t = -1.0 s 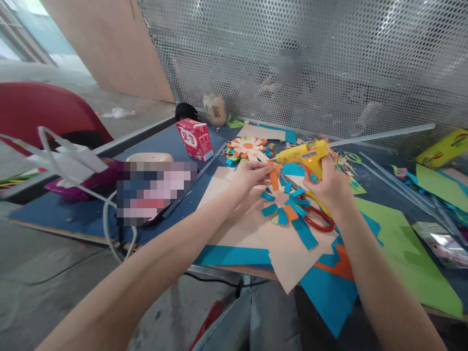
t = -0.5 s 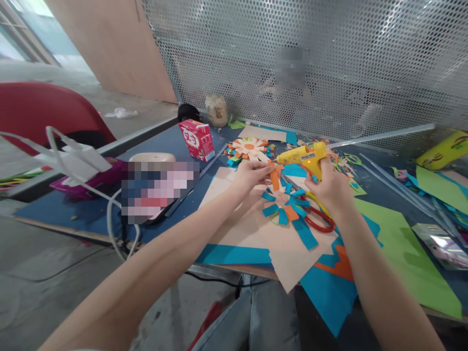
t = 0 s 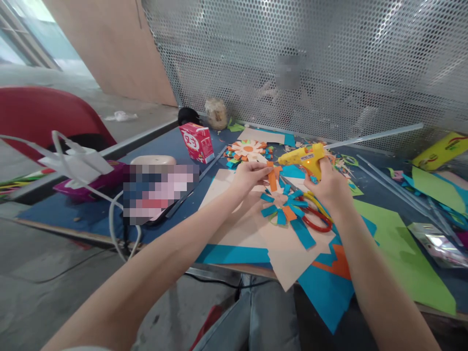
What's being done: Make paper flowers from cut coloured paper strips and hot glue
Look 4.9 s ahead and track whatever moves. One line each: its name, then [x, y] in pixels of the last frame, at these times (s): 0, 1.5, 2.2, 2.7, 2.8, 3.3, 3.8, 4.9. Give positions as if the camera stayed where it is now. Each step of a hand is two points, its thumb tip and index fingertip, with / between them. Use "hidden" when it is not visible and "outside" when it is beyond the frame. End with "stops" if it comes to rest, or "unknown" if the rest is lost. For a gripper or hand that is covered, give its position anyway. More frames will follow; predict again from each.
yellow hot glue gun: [307, 157] [309, 155] [307, 156] [330, 178] [329, 179] [343, 188] stops
orange paper strip: [273, 178] [273, 179] [273, 179] [276, 180] [276, 181] [280, 183] [278, 181] [319, 162]
left hand: [277, 168]/[273, 171] [279, 168]/[272, 172] [277, 168]/[271, 172] [281, 169]/[277, 173] [283, 172]/[279, 174] [287, 177]/[275, 162] [287, 178]/[277, 163] [293, 224]/[300, 213]
right hand: [306, 176]/[315, 163] [312, 174]/[314, 160] [311, 175]/[313, 162] [324, 180]/[322, 188] [325, 182]/[324, 190] [290, 189]/[285, 183] [292, 189]/[284, 185] [321, 163]/[322, 167]

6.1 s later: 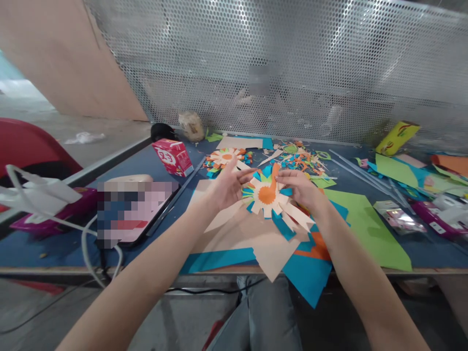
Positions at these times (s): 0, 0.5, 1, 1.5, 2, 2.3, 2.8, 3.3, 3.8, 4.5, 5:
blue, orange and cream paper flower: [267, 195] [270, 194] [266, 187] [267, 192] [262, 186] [264, 178] stops
orange paper strip: [275, 176] [277, 175] [296, 170] [298, 164] [308, 152] [291, 168] [285, 180] [279, 183] [277, 182] [277, 177] [273, 182]
left hand: [241, 159]/[255, 170] [262, 195]/[262, 174] [262, 184]/[255, 173] [263, 187]/[259, 177] [260, 187]/[264, 186] [257, 190]/[261, 191] [257, 189]/[261, 191] [257, 189]/[259, 189] [256, 188]/[259, 189] [256, 186]/[259, 187] [255, 184]/[258, 185]
right hand: [274, 179]/[275, 179] [275, 178]/[276, 179] [296, 170]/[293, 165] [301, 157]/[304, 162] [303, 156]/[315, 146] [293, 170]/[291, 171] [284, 178]/[275, 178] [277, 183]/[272, 183] [275, 184]/[269, 183] [277, 183]/[269, 181] [275, 186]/[269, 176]

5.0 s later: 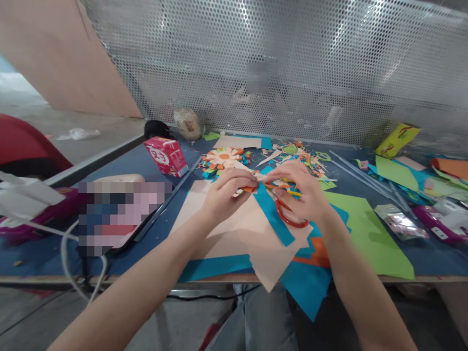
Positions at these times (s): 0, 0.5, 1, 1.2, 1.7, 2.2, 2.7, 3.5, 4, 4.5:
blue, orange and cream paper flower: [260, 181] [261, 186] [263, 190] [263, 191] [259, 175] [261, 179] [261, 179] [264, 188] stops
orange paper strip: [271, 185] [265, 157] [270, 163] [269, 164] [276, 197] [277, 196] [276, 196] [264, 160] [266, 162] [269, 163]
left hand: [252, 187]/[256, 188] [258, 182]/[247, 176] [259, 186]/[251, 177] [259, 185]/[251, 178] [252, 192]/[257, 195] [253, 192]/[256, 197] [253, 191]/[255, 196] [259, 185]/[248, 173] stops
right hand: [273, 189]/[267, 179] [270, 182]/[276, 161] [269, 180]/[274, 163] [269, 180]/[273, 163] [274, 184]/[268, 178] [274, 186]/[264, 184] [274, 187]/[263, 185] [267, 181]/[270, 172] [268, 179]/[272, 180] [268, 179]/[273, 179]

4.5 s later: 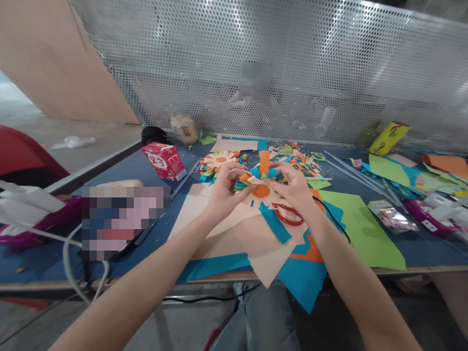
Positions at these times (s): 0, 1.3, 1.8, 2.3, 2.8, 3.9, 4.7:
yellow hot glue gun: hidden hidden [296, 179] [294, 180] hidden [323, 148] [320, 155]
blue, orange and cream paper flower: [260, 189] [258, 179] [234, 159] [236, 161] [239, 163] [255, 191] [255, 191]
orange paper strip: [264, 164] [254, 204] [249, 177] [250, 179] [251, 181] [260, 207] [260, 207]
left hand: [256, 187]/[243, 173] [251, 181]/[242, 179] [233, 164]/[227, 162] [235, 167]/[229, 167] [238, 169]/[231, 169] [286, 156]/[283, 159] [269, 139]/[260, 118]
right hand: [263, 179]/[268, 179] [266, 195]/[259, 195] [299, 178]/[304, 179] [289, 186]/[301, 182] unknown

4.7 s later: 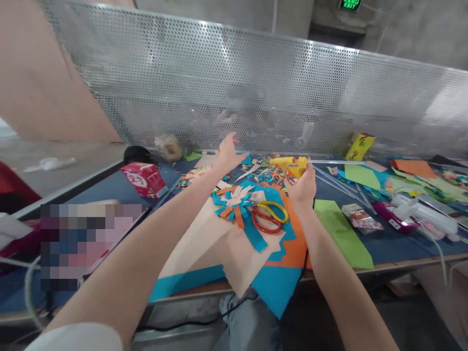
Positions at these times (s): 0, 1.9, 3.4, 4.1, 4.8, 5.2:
yellow hot glue gun: [293, 165] [256, 187] [258, 187] [255, 188] [293, 172] [287, 188]
left hand: [247, 153]/[238, 134] [225, 198]/[221, 195] [224, 198]/[220, 195] [225, 197]/[221, 194] [228, 206]/[227, 186] [226, 219]/[233, 211]
right hand: [286, 174]/[306, 161] [267, 195]/[264, 188] [271, 194]/[265, 186] [269, 196]/[264, 189] [288, 181]/[295, 182] [283, 193]/[291, 190]

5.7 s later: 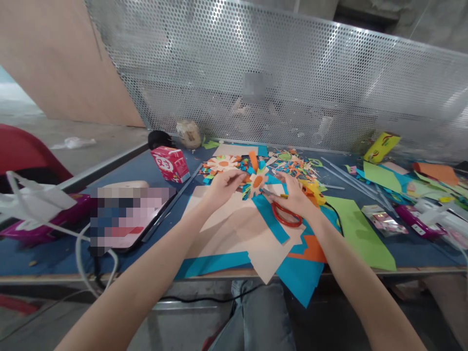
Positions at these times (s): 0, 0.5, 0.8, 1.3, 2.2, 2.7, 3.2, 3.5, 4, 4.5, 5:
blue, orange and cream paper flower: [257, 181] [265, 193] [267, 188] [274, 190] [268, 195] [269, 190] [266, 196] [267, 195] [270, 204] stops
orange paper strip: [254, 161] [269, 175] [269, 184] [268, 202] [263, 201] [272, 182] [266, 178] [267, 178] [272, 201] [270, 217] [267, 210]
left hand: [247, 176]/[248, 180] [257, 183]/[257, 187] [252, 196]/[246, 180] [266, 220]/[266, 198] [259, 196]/[265, 192] [253, 194]/[262, 166] [252, 182]/[260, 164] [241, 170]/[257, 163] [265, 216]/[255, 163] [262, 216]/[259, 171] [261, 210]/[258, 167]
right hand: [271, 195]/[276, 174] [267, 193]/[274, 179] [277, 187]/[279, 188] [281, 193]/[281, 194] [278, 196]/[274, 197] [271, 195]/[275, 191] unknown

